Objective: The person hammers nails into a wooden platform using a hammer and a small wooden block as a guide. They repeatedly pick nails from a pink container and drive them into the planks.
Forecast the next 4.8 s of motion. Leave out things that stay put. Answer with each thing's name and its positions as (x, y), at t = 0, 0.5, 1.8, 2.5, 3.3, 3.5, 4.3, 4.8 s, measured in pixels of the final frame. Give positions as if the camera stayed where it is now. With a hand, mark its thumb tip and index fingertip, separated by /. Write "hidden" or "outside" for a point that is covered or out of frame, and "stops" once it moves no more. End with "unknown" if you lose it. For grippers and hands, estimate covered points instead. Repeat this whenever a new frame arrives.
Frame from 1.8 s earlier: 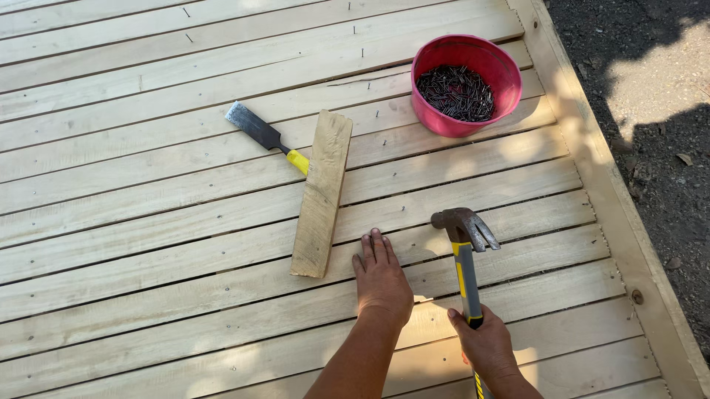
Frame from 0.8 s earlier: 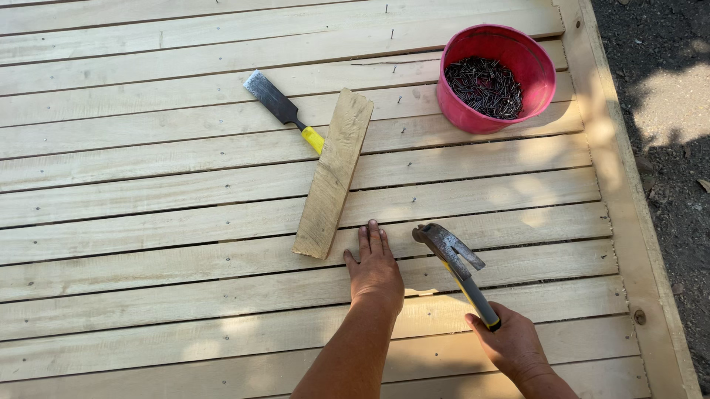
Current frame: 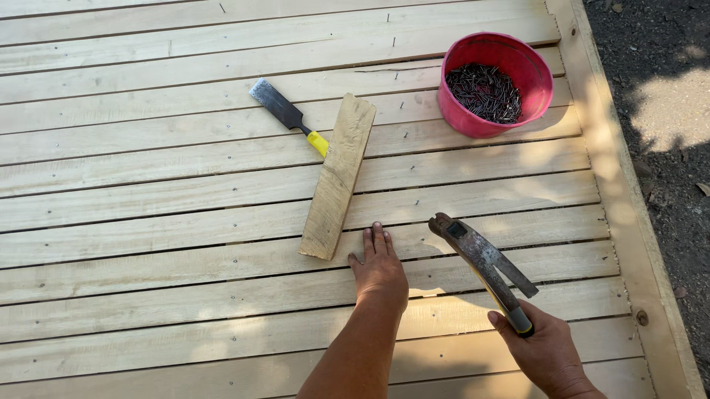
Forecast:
claw hammer with yellow and grey handle: (488, 272) (484, 264) (469, 262) (468, 243) (473, 238) (469, 245) (471, 250) (461, 241)
left hand: (389, 282)/(383, 231) (390, 278)/(383, 234) (385, 258)/(383, 217) (382, 264)/(382, 220) (382, 270)/(384, 222) (384, 265)/(385, 220) stops
right hand: (489, 315)/(499, 322) (487, 311)/(496, 315) (481, 312)/(491, 315) (470, 294)/(483, 301) (473, 292)/(483, 302) (472, 295)/(481, 303) (475, 292)/(484, 302) (460, 284)/(471, 294)

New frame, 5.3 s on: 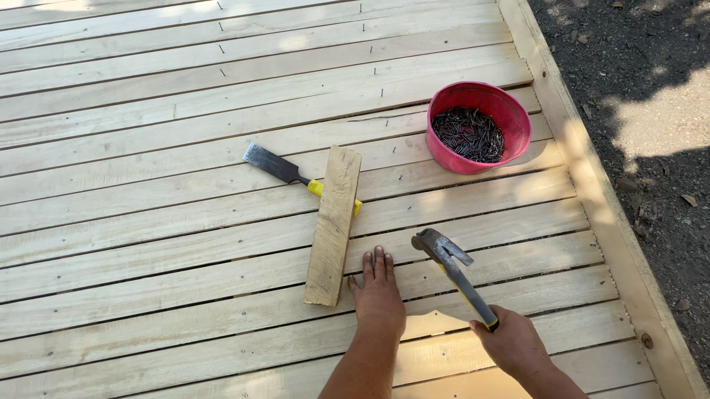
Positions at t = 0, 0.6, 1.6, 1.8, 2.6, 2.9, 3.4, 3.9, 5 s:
claw hammer with yellow and grey handle: (459, 277) (463, 280) (462, 268) (460, 271) (460, 253) (460, 253) (459, 252) (464, 237) (477, 238)
left hand: (387, 296)/(386, 253) (390, 297)/(387, 254) (400, 277)/(389, 251) (391, 259)/(380, 222) (380, 263)/(376, 225) (377, 269)/(376, 227) (380, 263)/(378, 225) (377, 265)/(377, 224) (382, 268)/(378, 226)
right hand: (470, 321)/(479, 321) (471, 322)/(483, 320) (475, 314)/(484, 316) (469, 317)/(478, 325) (466, 297)/(478, 302) (464, 299)/(475, 307) (466, 300)/(477, 301) (461, 284)/(473, 291) (460, 277)/(473, 289)

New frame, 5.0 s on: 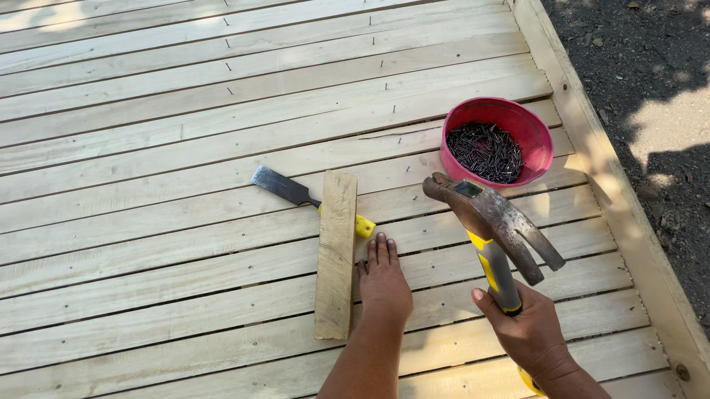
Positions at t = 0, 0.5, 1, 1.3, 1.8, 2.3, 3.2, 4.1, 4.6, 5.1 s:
claw hammer with yellow and grey handle: (491, 253) (464, 262) (461, 261) (461, 265) (499, 213) (485, 239) (468, 230) (450, 230) (457, 225) (451, 232)
small wooden block: (335, 255) (335, 255) (335, 255) (335, 255) (331, 242) (325, 226) (308, 237) stops
chisel with yellow handle: (312, 202) (312, 202) (312, 202) (312, 202) (312, 202) (307, 204) (302, 194) stops
pink container of nails: (496, 144) (496, 144) (496, 144) (496, 144) (502, 128) stops
left hand: (393, 282)/(388, 238) (394, 280)/(386, 236) (401, 265)/(384, 240) (382, 231)/(371, 200) (354, 288)/(311, 248) (351, 256)/(326, 214) (388, 248)/(384, 217) (394, 251)/(388, 225) (396, 248)/(389, 219) (398, 249)/(394, 216)
right hand: (475, 294)/(488, 305) (470, 309)/(481, 309) (477, 310)/(484, 311) (471, 313)/(480, 319) (504, 261)/(518, 263) (480, 286)/(490, 292) (472, 281)/(487, 282) (453, 276)/(467, 278) (456, 271)/(468, 276) (453, 281)/(466, 287)

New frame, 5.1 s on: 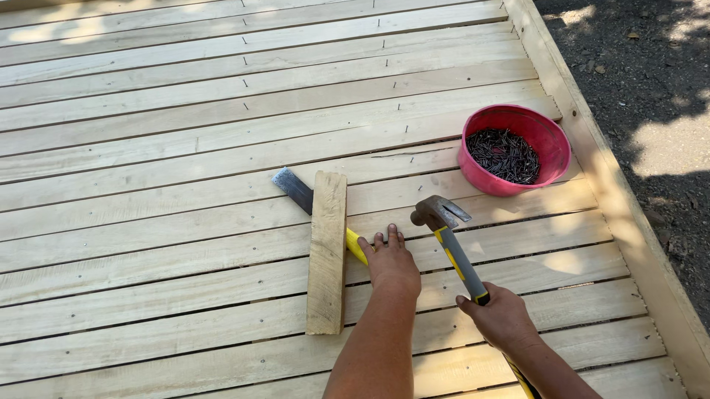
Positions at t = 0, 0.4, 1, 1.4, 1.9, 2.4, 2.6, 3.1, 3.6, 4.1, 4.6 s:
claw hammer with yellow and grey handle: (456, 250) (465, 252) (452, 244) (461, 243) (456, 240) (461, 249) (454, 258) (497, 261) (462, 230) (445, 226) (446, 226)
left hand: (403, 266)/(399, 233) (402, 267)/(398, 233) (402, 270)/(398, 234) (402, 269)/(399, 233) (399, 273)/(398, 233) (401, 280)/(397, 237) (405, 282)/(397, 248) (480, 255)/(461, 235) (604, 184)/(563, 204) (568, 176)/(543, 187) (585, 171)/(547, 178)
right hand: (458, 300)/(470, 306) (460, 297)/(474, 296) (456, 292)/(468, 292) (467, 293)/(480, 294) (470, 291)/(483, 290) (469, 301)/(481, 289) (449, 310)/(460, 316) (482, 238)/(474, 246) (548, 162)/(527, 162) (532, 152)/(514, 151) (537, 148)/(518, 145)

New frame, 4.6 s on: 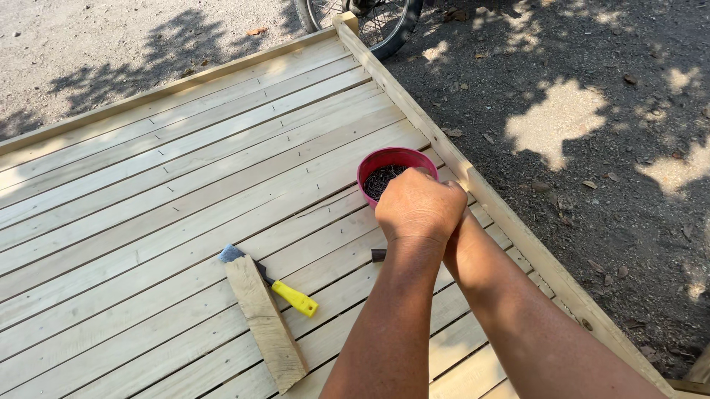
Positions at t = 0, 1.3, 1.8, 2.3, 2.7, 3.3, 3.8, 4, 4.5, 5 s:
claw hammer with yellow and grey handle: (378, 255) (406, 168) (390, 188) (378, 201) (392, 193) (399, 199) (410, 193) (407, 198) (385, 210) (406, 211)
left hand: (452, 185)/(433, 195) (411, 153)/(397, 163) (399, 171)/(384, 179) (388, 185)/(375, 194) (402, 178)/(388, 184) (409, 184)/(394, 192) (420, 177)/(405, 187) (417, 184)/(402, 190) (392, 196)/(379, 204) (416, 199)/(399, 205)
right hand: (425, 171)/(413, 171) (397, 196)/(390, 143) (422, 177)/(424, 127) (408, 213)/(403, 167) (428, 206)/(417, 164) (430, 217)/(422, 174) (427, 216)/(419, 181) (422, 217)/(418, 199) (425, 197)/(411, 172) (430, 196)/(416, 176)

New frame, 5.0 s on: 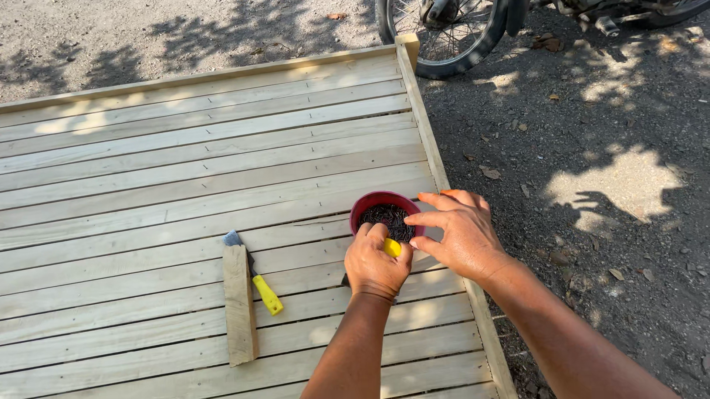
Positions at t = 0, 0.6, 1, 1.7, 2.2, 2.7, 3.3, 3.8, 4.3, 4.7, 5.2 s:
claw hammer with yellow and grey handle: (390, 249) (397, 255) (346, 286) (387, 276) (372, 255) (362, 294) (360, 321) (363, 298) (366, 270) (365, 181) (338, 125)
left hand: (404, 242)/(387, 242) (409, 252)/(389, 244) (398, 267)/(385, 257) (377, 259)/(366, 259) (385, 265)/(377, 269) (416, 248)/(412, 250) (373, 245)/(365, 257) (370, 267)/(362, 274) (353, 235)/(348, 249) (348, 161)/(340, 175) (327, 107)/(327, 119)
right hand: (414, 246)/(409, 223) (410, 262)/(392, 248) (422, 258)/(408, 245) (422, 244)/(405, 234) (427, 241)/(413, 239) (421, 246)/(414, 244) (372, 240)/(359, 243) (379, 242)/(367, 242) (374, 175)/(363, 176) (373, 134)/(362, 138) (321, 98)/(314, 105)

